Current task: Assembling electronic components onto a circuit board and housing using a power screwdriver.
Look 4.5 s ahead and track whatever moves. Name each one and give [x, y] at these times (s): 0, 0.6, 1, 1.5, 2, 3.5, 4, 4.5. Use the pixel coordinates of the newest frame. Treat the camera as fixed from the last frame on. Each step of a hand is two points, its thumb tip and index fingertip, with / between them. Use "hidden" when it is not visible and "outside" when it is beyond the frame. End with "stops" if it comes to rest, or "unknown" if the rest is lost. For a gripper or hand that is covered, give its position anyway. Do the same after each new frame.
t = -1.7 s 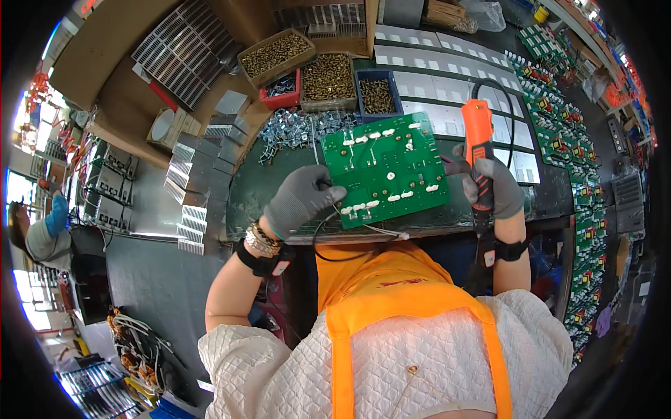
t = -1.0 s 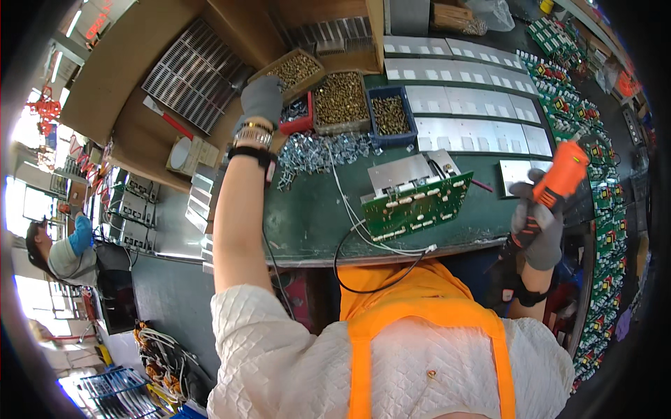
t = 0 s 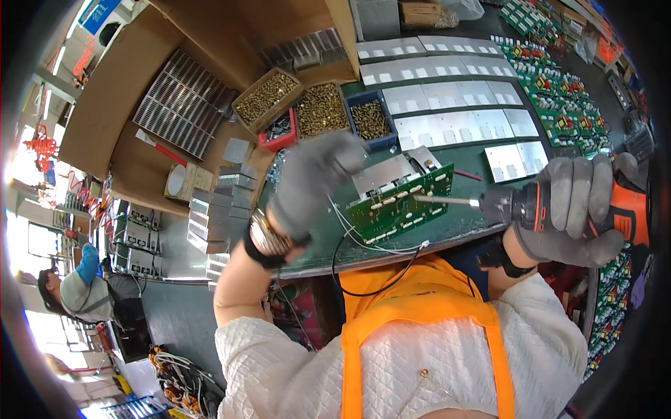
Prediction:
orange and black power screwdriver: [561, 207] [524, 228] [510, 180] [535, 169] [541, 177] [563, 205] [573, 197] [591, 235]
brass screw: hidden [382, 221] [358, 216] [390, 195] [402, 204] hidden hidden hidden
left hand: [362, 163]/[364, 150] [390, 227]/[385, 220] [377, 217]/[370, 191] [279, 123]/[280, 123] [283, 135]/[285, 130] [278, 122]/[275, 115] [261, 126]/[265, 119] [335, 200]/[335, 199]
right hand: [608, 255]/[629, 149] [573, 287]/[612, 171] [562, 197]/[552, 110] [581, 185]/[566, 108] [583, 190]/[571, 118] [590, 215]/[574, 152] [556, 213]/[550, 137] [563, 247]/[583, 157]

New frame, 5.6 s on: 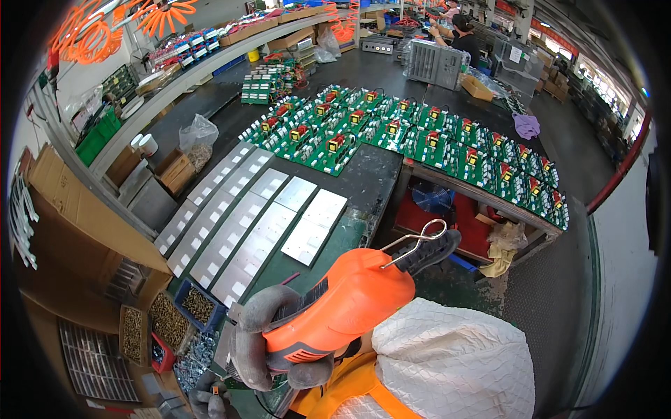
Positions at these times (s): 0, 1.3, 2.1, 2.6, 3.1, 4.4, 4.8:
orange and black power screwdriver: [327, 314] [277, 323] [218, 332] [215, 301] [214, 278] [165, 288] [162, 303]
green circuit board with heatsinks and wires: [239, 375] [239, 375] [239, 375] [239, 375] [239, 375] [221, 358] [225, 357]
brass screw: hidden [212, 386] [193, 393] hidden hidden [196, 363] [195, 362]
small metal clip: hidden [256, 356] [241, 360] hidden hidden [242, 349] [237, 352]
left hand: [212, 393]/[214, 390] [226, 387]/[218, 367] [210, 391]/[202, 380] [235, 368]/[232, 374] [241, 367]/[239, 366] [228, 370]/[224, 367] [232, 368]/[228, 366]
right hand: [391, 321]/[364, 208] [326, 330]/[261, 252] [237, 331]/[184, 281] unknown

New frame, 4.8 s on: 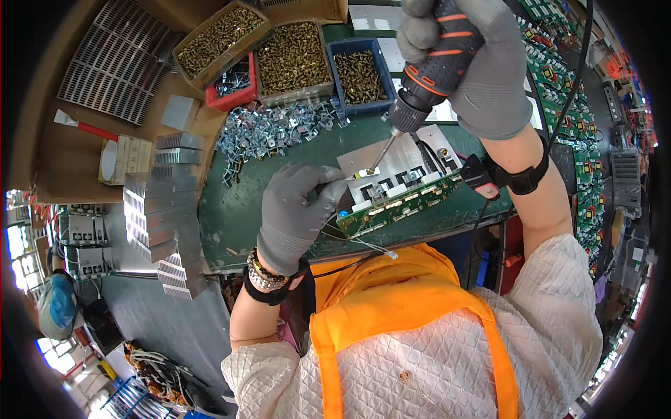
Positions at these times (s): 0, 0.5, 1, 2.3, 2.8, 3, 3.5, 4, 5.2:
orange and black power screwdriver: [446, 47] [379, 47] [372, 52] [602, 215] [601, 198] [578, 213] [547, 204] [571, 249] [556, 156]
green circuit board with heatsinks and wires: [398, 192] [399, 190] [398, 191] [410, 174] [255, 331] [136, 399] [98, 287] hidden hidden
left hand: [338, 186]/[335, 178] [336, 186]/[337, 181] [343, 190]/[340, 185] [388, 217]/[360, 189] [296, 384]/[225, 387] [153, 417]/[135, 411] [96, 297]/[81, 289] [83, 295]/[64, 297] [357, 218]/[345, 200]
right hand: outside outside outside [618, 205]/[607, 166] [618, 190]/[610, 187] [581, 187]/[575, 186] [556, 183]/[537, 168] [550, 242]/[573, 192] [566, 170]/[561, 157]

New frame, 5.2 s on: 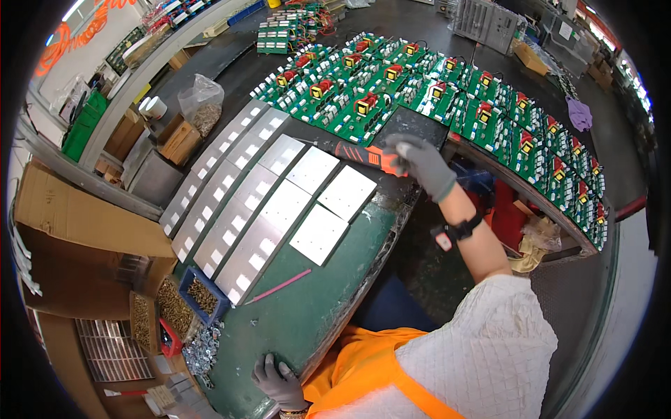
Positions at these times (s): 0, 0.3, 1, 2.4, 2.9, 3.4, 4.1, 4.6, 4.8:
orange and black power screwdriver: [375, 158] [374, 162] [374, 162] [374, 162] [374, 162] [374, 162] [374, 162] [374, 162] [393, 147]
green circuit board with yellow transformer: [365, 111] [359, 117] [383, 106] [294, 355] [299, 354] [297, 354] [257, 359] [250, 357] [250, 357]
left hand: [283, 364]/[270, 357] [283, 365]/[272, 358] [285, 360]/[273, 353] [260, 324]/[263, 310] [252, 321]/[241, 302] [238, 324]/[233, 311] [257, 392]/[230, 384] [289, 380]/[250, 379] [286, 380]/[249, 382]
right hand: [401, 148]/[389, 142] [380, 98]/[374, 93] [393, 86]/[392, 82] [320, 339]/[317, 331] [317, 339]/[313, 329] [313, 340]/[308, 332] [265, 345]/[262, 339] [342, 182]/[334, 168] [392, 140]/[392, 120]

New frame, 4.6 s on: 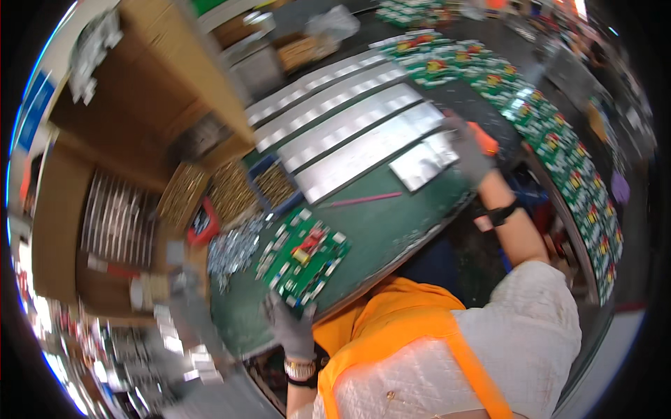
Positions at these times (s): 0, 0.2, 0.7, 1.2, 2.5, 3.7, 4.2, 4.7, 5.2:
orange and black power screwdriver: [472, 134] [478, 136] [481, 127] [519, 181] [362, 285] [470, 251] [485, 254] [449, 251] [397, 245]
small aluminium heatsink block: [414, 168] [414, 168] [414, 168] [414, 168] [414, 168] [414, 168] [411, 155] [339, 233] [270, 305]
left hand: [315, 305]/[274, 292] [312, 304]/[273, 294] [300, 344]/[273, 343] [235, 216]/[229, 199] [255, 253]/[264, 259] [382, 232]/[356, 211] [409, 184]/[387, 156] [365, 251]/[325, 231] [297, 309]/[272, 297]
right hand: [447, 135]/[443, 124] [479, 131]/[482, 116] [479, 128]/[476, 117] [524, 174]/[503, 156] [403, 306]/[384, 295] [469, 290]/[458, 247] [480, 294]/[473, 253] [370, 243]/[348, 241] [389, 228]/[382, 233]

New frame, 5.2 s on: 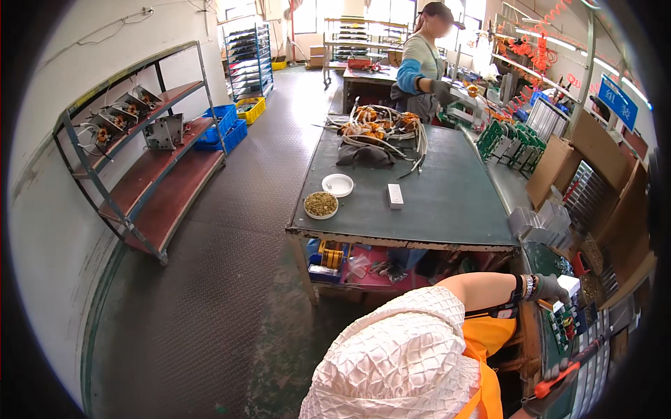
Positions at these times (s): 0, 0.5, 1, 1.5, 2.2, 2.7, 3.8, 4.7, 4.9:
orange and black power screwdriver: [566, 370] [552, 383] [551, 391] [546, 388] [545, 383] [550, 377] [554, 374] [550, 396] [538, 411]
small aluminium heatsink block: [567, 286] [568, 299] [584, 301] [576, 320] [574, 322] [575, 322] [565, 321] hidden hidden
brass screw: hidden hidden [600, 359] [591, 358] [589, 351] [594, 342] hidden hidden hidden
left hand: [565, 301]/[556, 290] [564, 316]/[556, 295] [563, 320]/[583, 285] [539, 335]/[574, 311] [541, 335]/[570, 311] [541, 336]/[571, 311] [539, 346]/[568, 320] [558, 335]/[574, 319] [563, 329]/[573, 314]
right hand: [570, 368]/[565, 366] [557, 384]/[549, 382] [544, 396]/[543, 389] [540, 390]/[538, 386] [540, 385]/[538, 379] [544, 379]/[546, 372] [562, 375]/[555, 372] [556, 401]/[550, 392] [541, 412]/[536, 405]

